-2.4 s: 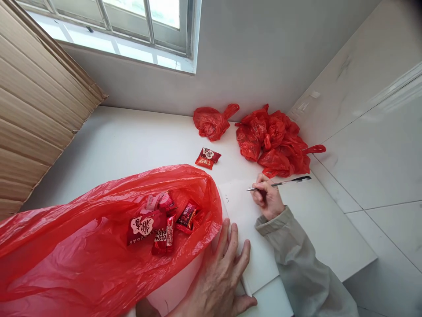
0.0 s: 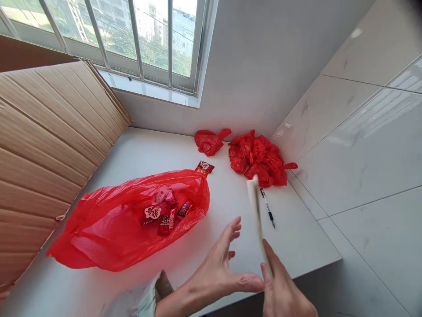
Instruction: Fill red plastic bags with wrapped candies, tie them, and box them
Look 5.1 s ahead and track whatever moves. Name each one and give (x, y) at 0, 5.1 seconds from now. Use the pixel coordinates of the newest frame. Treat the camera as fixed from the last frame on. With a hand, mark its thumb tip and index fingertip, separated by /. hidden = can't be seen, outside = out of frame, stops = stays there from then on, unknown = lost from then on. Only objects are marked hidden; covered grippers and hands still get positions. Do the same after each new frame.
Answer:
left hand: (255, 268)/(239, 221) (242, 264)/(250, 245)

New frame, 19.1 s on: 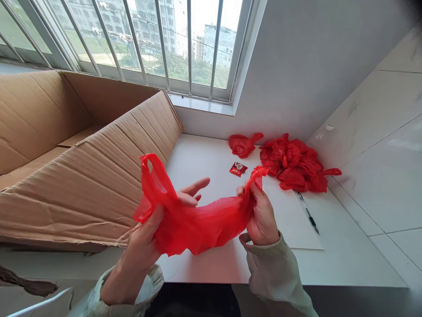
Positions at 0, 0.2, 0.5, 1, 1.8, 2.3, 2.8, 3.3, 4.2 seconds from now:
red plastic bag of candies: (201, 222) (201, 224) (221, 223) (209, 251) (203, 251) (214, 248) (215, 240) (204, 224) (208, 232)
left hand: (161, 196)/(192, 204) (183, 213)/(195, 241) (219, 218)/(209, 208) (225, 234)/(222, 259) (231, 253)/(225, 241) (216, 221)/(219, 235) (199, 247)/(198, 272) (157, 238)/(158, 264) (190, 234)/(198, 218)

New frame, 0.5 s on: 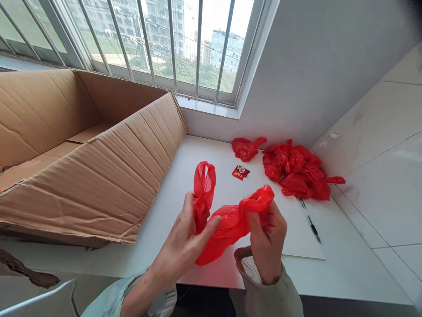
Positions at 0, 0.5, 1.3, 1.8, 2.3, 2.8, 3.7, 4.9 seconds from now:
red plastic bag of candies: (223, 225) (211, 251) (205, 252) (214, 249) (215, 241) (205, 225) (208, 233) (211, 232)
left hand: (221, 219)/(211, 209) (227, 236)/(223, 260) (232, 255)/(227, 243) (217, 222)/(219, 237) (200, 247)/(198, 273) (158, 236)/(159, 262) (191, 234)/(198, 219) (192, 237)/(203, 209)
right hand: (250, 202)/(246, 206) (220, 242)/(212, 217) (225, 272)/(227, 207) (230, 212)/(217, 206) (239, 208)/(240, 216) (254, 198)/(254, 205) (239, 220)/(236, 223) (238, 226)/(239, 217)

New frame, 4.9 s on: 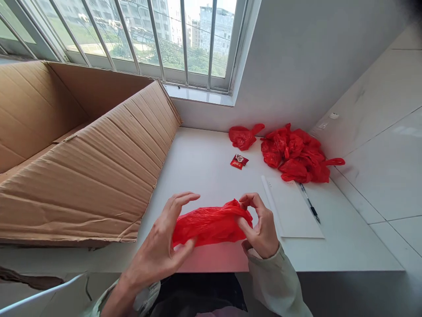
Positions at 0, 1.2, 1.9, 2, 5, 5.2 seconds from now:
red plastic bag of candies: (211, 225) (206, 222) (217, 214) (216, 208) (220, 201) (219, 201)
right hand: (239, 216)/(239, 207) (290, 175)/(287, 177) (252, 209)/(243, 174) (260, 202)/(247, 166) (218, 188)/(226, 194) (213, 190)/(213, 191)

